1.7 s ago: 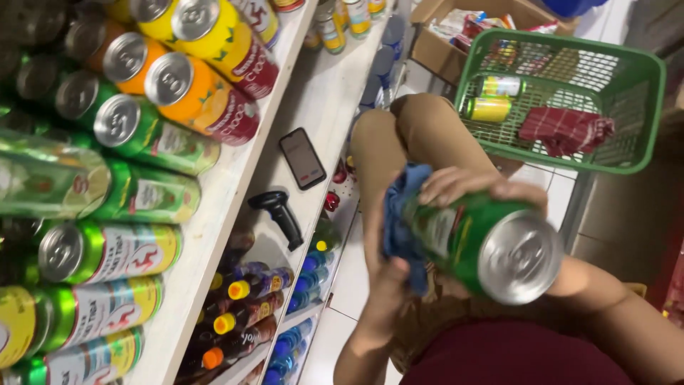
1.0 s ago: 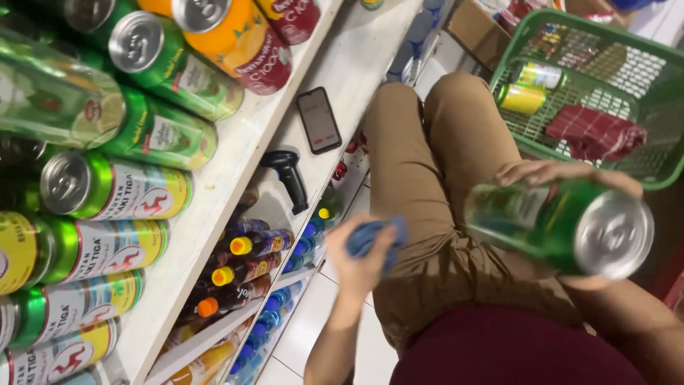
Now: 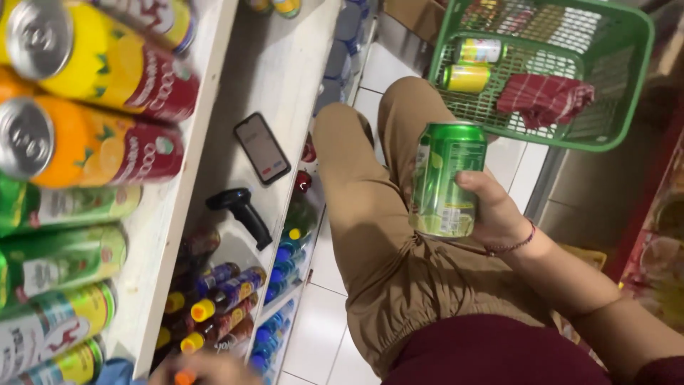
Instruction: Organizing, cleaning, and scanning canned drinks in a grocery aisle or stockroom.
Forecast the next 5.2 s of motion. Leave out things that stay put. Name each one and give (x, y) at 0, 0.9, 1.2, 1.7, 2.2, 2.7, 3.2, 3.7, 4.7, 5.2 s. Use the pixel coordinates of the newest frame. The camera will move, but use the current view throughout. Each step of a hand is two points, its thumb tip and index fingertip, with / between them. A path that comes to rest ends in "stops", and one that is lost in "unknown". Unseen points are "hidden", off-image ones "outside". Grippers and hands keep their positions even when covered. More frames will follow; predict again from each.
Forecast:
green herbal lemon drink can: (448, 180) (549, 158) (527, 143) (534, 145) (496, 154) (453, 166) (365, 206) (340, 220) (174, 160) outside
black handheld barcode scanner: (242, 213) (250, 226) (405, 284) (432, 312) (401, 210) (405, 233) (373, 279) stops
right hand: (463, 176)/(422, 153) (568, 143)/(474, 142) (531, 135)/(477, 123) (527, 136)/(482, 125) (517, 137)/(453, 136) (488, 150)/(427, 158) (410, 165)/(363, 164) (402, 179)/(347, 236) (227, 218)/(190, 131) outside

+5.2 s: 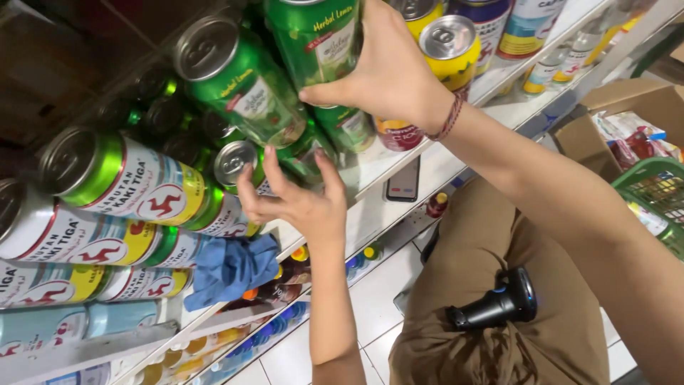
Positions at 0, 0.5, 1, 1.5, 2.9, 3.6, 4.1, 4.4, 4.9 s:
green herbal lemon drink can: (318, 43) (320, 46) (290, 9) stops
black handheld barcode scanner: (497, 303) (497, 303) (497, 303) (497, 303) (497, 303) (497, 303) (564, 251) (540, 242) (556, 204)
yellow and white can with green rims: (666, 201) (666, 201) (666, 201) (666, 201) (679, 214) outside outside outside outside
left hand: (316, 154)/(267, 150) (327, 153)/(274, 139) (321, 152)/(266, 150) (506, 196)/(508, 169) (665, 206)/(663, 205) (681, 235)/(682, 204) (534, 263)/(523, 231) (491, 277)/(501, 239) (514, 240)/(506, 232)
right hand: (312, 96)/(327, 12) (320, 99)/(336, 3) (381, 125)/(420, 17) (589, 273)/(601, 248) outside/(662, 225) outside outside/(670, 227) outside/(629, 237) outside/(634, 227)

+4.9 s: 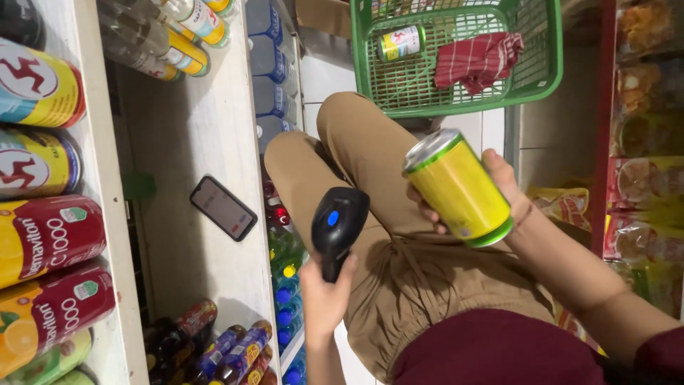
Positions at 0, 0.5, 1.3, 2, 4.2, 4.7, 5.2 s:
black handheld barcode scanner: (338, 230) (389, 301) (352, 223) hidden (360, 242) stops
yellow and white can with green rims: (457, 188) (460, 170) (398, 173) (334, 286) outside outside outside
left hand: (353, 259)/(345, 253) (387, 327)/(373, 278) (372, 250)/(335, 228) (348, 345)/(247, 338) outside outside outside
right hand: (479, 146)/(409, 173) (469, 122)/(404, 154) (402, 172)/(384, 148) (373, 256)/(332, 252) outside unknown

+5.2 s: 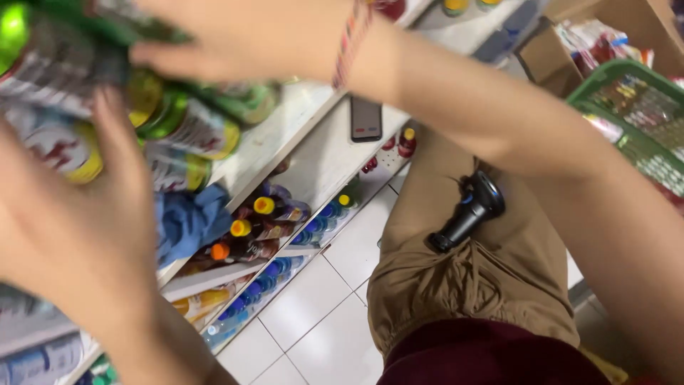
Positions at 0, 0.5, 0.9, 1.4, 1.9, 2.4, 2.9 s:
black handheld barcode scanner: (468, 212) (468, 212) (468, 212) (468, 212) (468, 212) (483, 192) (552, 216)
yellow and white can with green rims: (604, 127) (604, 127) (604, 127) (647, 150) (670, 159) (657, 182) (631, 212)
left hand: (124, 146)/(37, 130) (492, 197)/(494, 172) (636, 162)/(627, 141) (636, 154)/(627, 135) (607, 151)/(621, 134) (469, 217)/(466, 183) (523, 234)/(545, 199)
right hand: (162, 62)/(102, 11) (529, 193)/(547, 157) (652, 170)/outside (678, 138)/(675, 167) outside/(683, 138) outside/(676, 130) outside/(607, 169)

